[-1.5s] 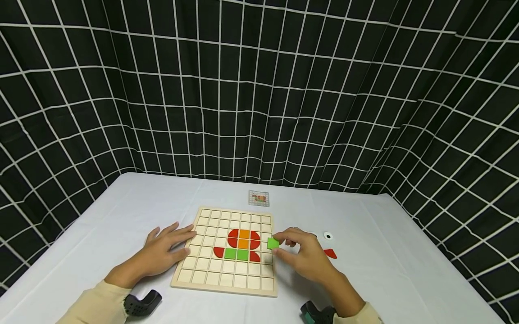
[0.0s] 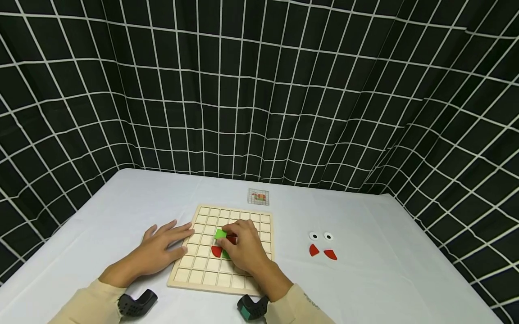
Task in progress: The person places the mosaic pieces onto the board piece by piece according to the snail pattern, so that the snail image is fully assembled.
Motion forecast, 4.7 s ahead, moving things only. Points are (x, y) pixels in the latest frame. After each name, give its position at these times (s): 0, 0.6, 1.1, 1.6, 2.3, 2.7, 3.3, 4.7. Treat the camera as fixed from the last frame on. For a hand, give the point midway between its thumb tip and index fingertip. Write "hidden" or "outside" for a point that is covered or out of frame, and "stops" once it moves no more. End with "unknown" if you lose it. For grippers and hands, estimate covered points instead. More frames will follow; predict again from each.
right hand: (223, 236) (222, 239) (226, 237) (226, 237) (283, 227) (324, 238) (331, 248) (334, 249)

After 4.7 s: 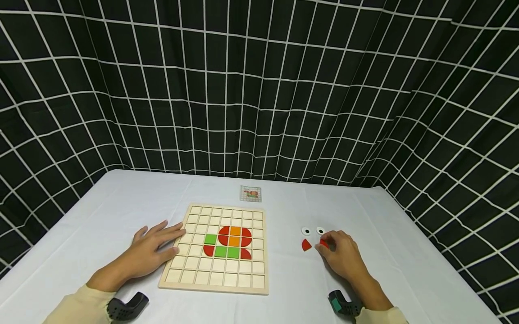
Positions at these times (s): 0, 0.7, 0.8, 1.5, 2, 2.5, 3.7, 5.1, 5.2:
red quarter-circle mosaic tile: (324, 243) (304, 225) (297, 222) (246, 216) (221, 214) (214, 222) (211, 228) (211, 232) (211, 232)
right hand: (326, 243) (303, 225) (296, 223) (245, 215) (219, 213) (212, 221) (212, 227) (292, 212) (299, 218)

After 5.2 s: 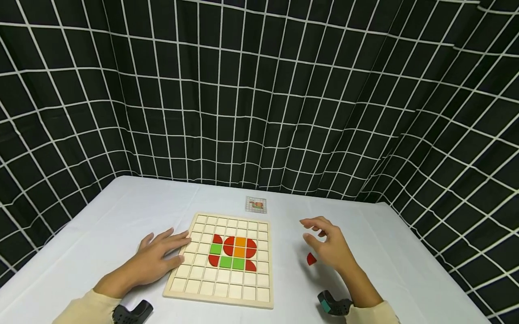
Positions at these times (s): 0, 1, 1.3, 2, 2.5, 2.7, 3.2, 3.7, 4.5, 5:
red quarter-circle mosaic tile: (311, 259) (310, 262) (309, 259) (306, 254) (290, 238) (272, 232) (239, 226) (213, 228) (206, 238) (206, 238)
right hand: (306, 229) (311, 255) (311, 260) (308, 256) (294, 240) (276, 234) (241, 227) (215, 227) (209, 237) (209, 237)

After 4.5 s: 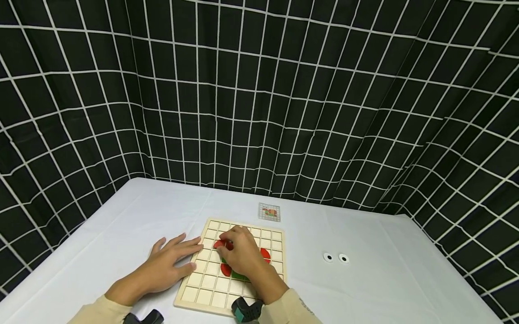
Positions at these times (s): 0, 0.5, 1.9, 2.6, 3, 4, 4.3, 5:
right hand: (222, 244) (222, 244) (281, 225) (346, 234) (355, 245) (347, 258) stops

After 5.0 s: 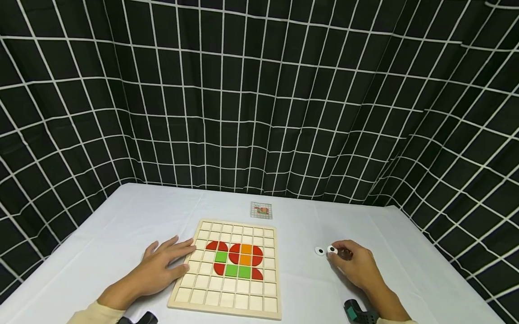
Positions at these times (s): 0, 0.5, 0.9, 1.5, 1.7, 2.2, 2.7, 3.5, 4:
round white eye tile: (332, 250) (318, 237) (291, 229) (250, 220) (239, 221) (226, 229) (226, 235) stops
right hand: (337, 251) (322, 239) (296, 230) (254, 222) (242, 221) (230, 229) (229, 236) (232, 231) (252, 225)

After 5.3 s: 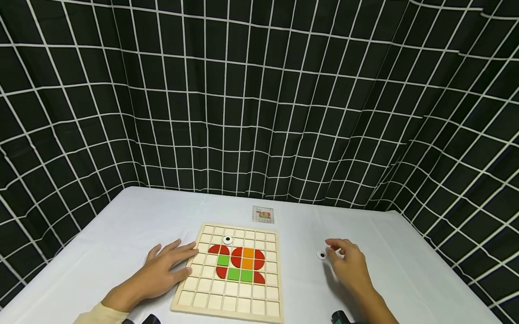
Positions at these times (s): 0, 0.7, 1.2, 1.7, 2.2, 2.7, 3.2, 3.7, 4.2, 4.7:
round white eye tile: (321, 256) (320, 254) (319, 254) (320, 255) (308, 244) (287, 233) (253, 222) (222, 222) (217, 231) (216, 237)
right hand: (332, 245) (328, 256) (324, 256) (323, 257) (311, 245) (290, 234) (256, 222) (225, 221) (218, 230) (218, 238)

